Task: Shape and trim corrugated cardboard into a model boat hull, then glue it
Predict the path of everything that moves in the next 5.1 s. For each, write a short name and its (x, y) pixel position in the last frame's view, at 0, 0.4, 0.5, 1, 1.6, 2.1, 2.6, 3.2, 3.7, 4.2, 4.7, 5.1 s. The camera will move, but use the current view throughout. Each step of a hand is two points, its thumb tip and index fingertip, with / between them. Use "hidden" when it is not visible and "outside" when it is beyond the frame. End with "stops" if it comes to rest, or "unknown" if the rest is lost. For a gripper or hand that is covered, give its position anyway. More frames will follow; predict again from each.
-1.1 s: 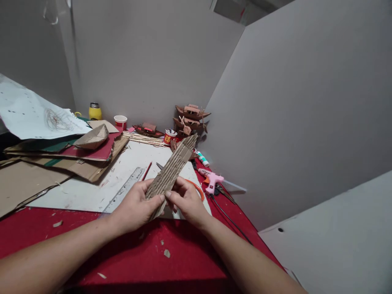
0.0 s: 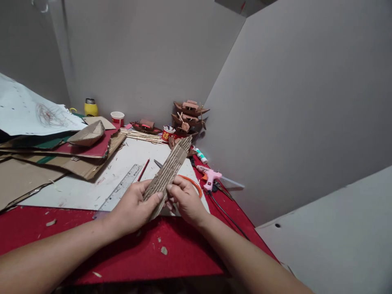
pointed corrugated cardboard strip: (167, 176) (164, 180) (164, 181) (161, 170) (155, 178) (155, 185) (158, 185) (153, 175) (156, 179) stops
left hand: (167, 194)/(173, 194) (166, 196)/(167, 198) (167, 197)/(168, 198) (162, 189)/(165, 185) (164, 193)/(164, 194) (166, 199)/(164, 200) (168, 198)/(166, 197) (163, 188)/(160, 188) (165, 195)/(164, 193) (166, 191)/(162, 190) stops
right hand: (165, 186)/(165, 189) (165, 196)/(161, 187) (165, 198)/(161, 187) (170, 181)/(173, 177) (165, 187)/(163, 180) (163, 186)/(164, 189) (168, 186)/(167, 190) (170, 194)/(169, 199) (166, 188)/(163, 186) (171, 188)/(170, 192) (166, 188)/(164, 189) (170, 186)/(169, 193)

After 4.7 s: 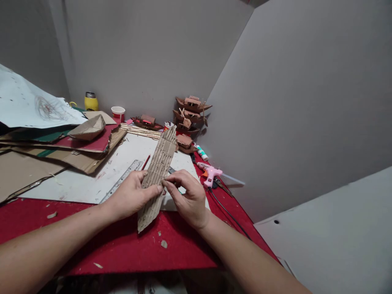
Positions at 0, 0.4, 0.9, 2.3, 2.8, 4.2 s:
pointed corrugated cardboard strip: (157, 175) (158, 173) (158, 174) (159, 201) (151, 206) (151, 210)
left hand: (166, 188)/(165, 186) (166, 188)/(165, 184) (165, 188)/(165, 187) (166, 184)/(170, 181) (165, 181)/(170, 176) (165, 186)/(173, 178)
right hand: (167, 182)/(165, 184) (171, 181)/(170, 188) (167, 182)/(166, 185) (169, 175)/(168, 189) (161, 185)/(159, 191) (163, 186)/(160, 178)

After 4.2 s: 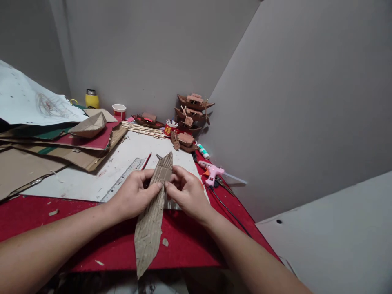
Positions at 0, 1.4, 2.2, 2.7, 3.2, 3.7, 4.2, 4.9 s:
pointed corrugated cardboard strip: (153, 208) (156, 211) (156, 205) (157, 207) (160, 205) (157, 212) (159, 215) (157, 211)
left hand: (166, 184)/(174, 176) (166, 187)/(174, 180) (167, 185)/(174, 177) (168, 184)/(172, 182) (168, 182)/(173, 178) (164, 187)/(160, 196) (161, 188)/(156, 198) (162, 185)/(160, 193)
right hand: (164, 184)/(162, 177) (168, 179)/(171, 189) (172, 174)/(175, 171) (171, 176)/(174, 171) (174, 174)/(174, 168) (165, 182)/(162, 183) (164, 185)/(163, 188) (164, 182)/(165, 184)

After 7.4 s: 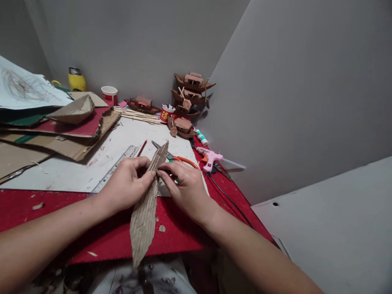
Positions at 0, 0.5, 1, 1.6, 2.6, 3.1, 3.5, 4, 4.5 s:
pointed corrugated cardboard strip: (146, 203) (150, 198) (155, 192) (153, 196) (152, 205) (150, 208) (150, 205) (162, 184) (153, 193)
left hand: (158, 172)/(154, 180) (160, 169)/(159, 173) (160, 167)/(162, 163) (157, 163)/(160, 166) (156, 165)/(153, 180) (154, 167)/(150, 181) (160, 170)/(165, 179) (159, 167)/(152, 182) (160, 166)/(160, 181)
right hand: (160, 172)/(156, 173) (166, 162)/(165, 165) (159, 168)/(156, 173) (155, 172)/(148, 177) (159, 167)/(162, 177) (159, 173)/(162, 179) (157, 168)/(156, 171) (172, 152)/(173, 159) (162, 160)/(163, 169)

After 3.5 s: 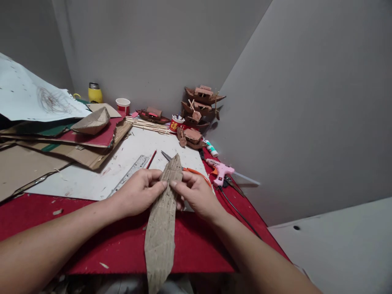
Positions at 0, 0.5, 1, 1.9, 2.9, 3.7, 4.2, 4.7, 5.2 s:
pointed corrugated cardboard strip: (163, 219) (175, 199) (166, 207) (153, 220) (158, 226) (150, 225) (128, 206) (127, 201) (130, 193)
left hand: (174, 184)/(178, 193) (173, 181)/(165, 195) (173, 180)/(173, 195) (165, 180)/(157, 193) (165, 187)/(163, 193) (167, 180)/(168, 184) (153, 155)/(146, 150) (139, 144)/(142, 133) (128, 135)/(127, 126)
right hand: (170, 181)/(168, 184) (185, 166)/(185, 173) (175, 174)/(175, 182) (168, 186)/(169, 198) (168, 187)/(171, 196) (168, 183)/(174, 196) (194, 185)/(193, 182) (192, 185)/(191, 180) (175, 186)/(168, 189)

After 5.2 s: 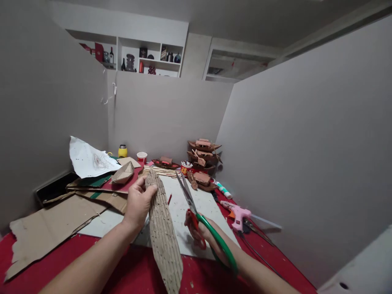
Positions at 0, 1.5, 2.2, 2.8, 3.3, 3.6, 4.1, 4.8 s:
pointed corrugated cardboard strip: (162, 227) (170, 230) (174, 236) (172, 238) (176, 242) (172, 244) (172, 247) (160, 259)
scissors with green and orange handles: (198, 218) (189, 233) (192, 233) (192, 233) (196, 231) (195, 233) (195, 233) (205, 219)
left hand: (159, 185)/(158, 179) (164, 188)/(162, 184) (171, 195)/(170, 190) (174, 195)/(173, 189) (177, 199)/(178, 193) (171, 192)/(175, 200) (178, 198)/(180, 208) (189, 214)/(189, 222)
right hand: (194, 223)/(189, 230) (187, 245)/(183, 253) (188, 242)/(184, 251) (188, 240)/(187, 249) (191, 239)/(191, 250) (189, 242)/(187, 250) (191, 242)/(187, 247) (198, 222)/(199, 235)

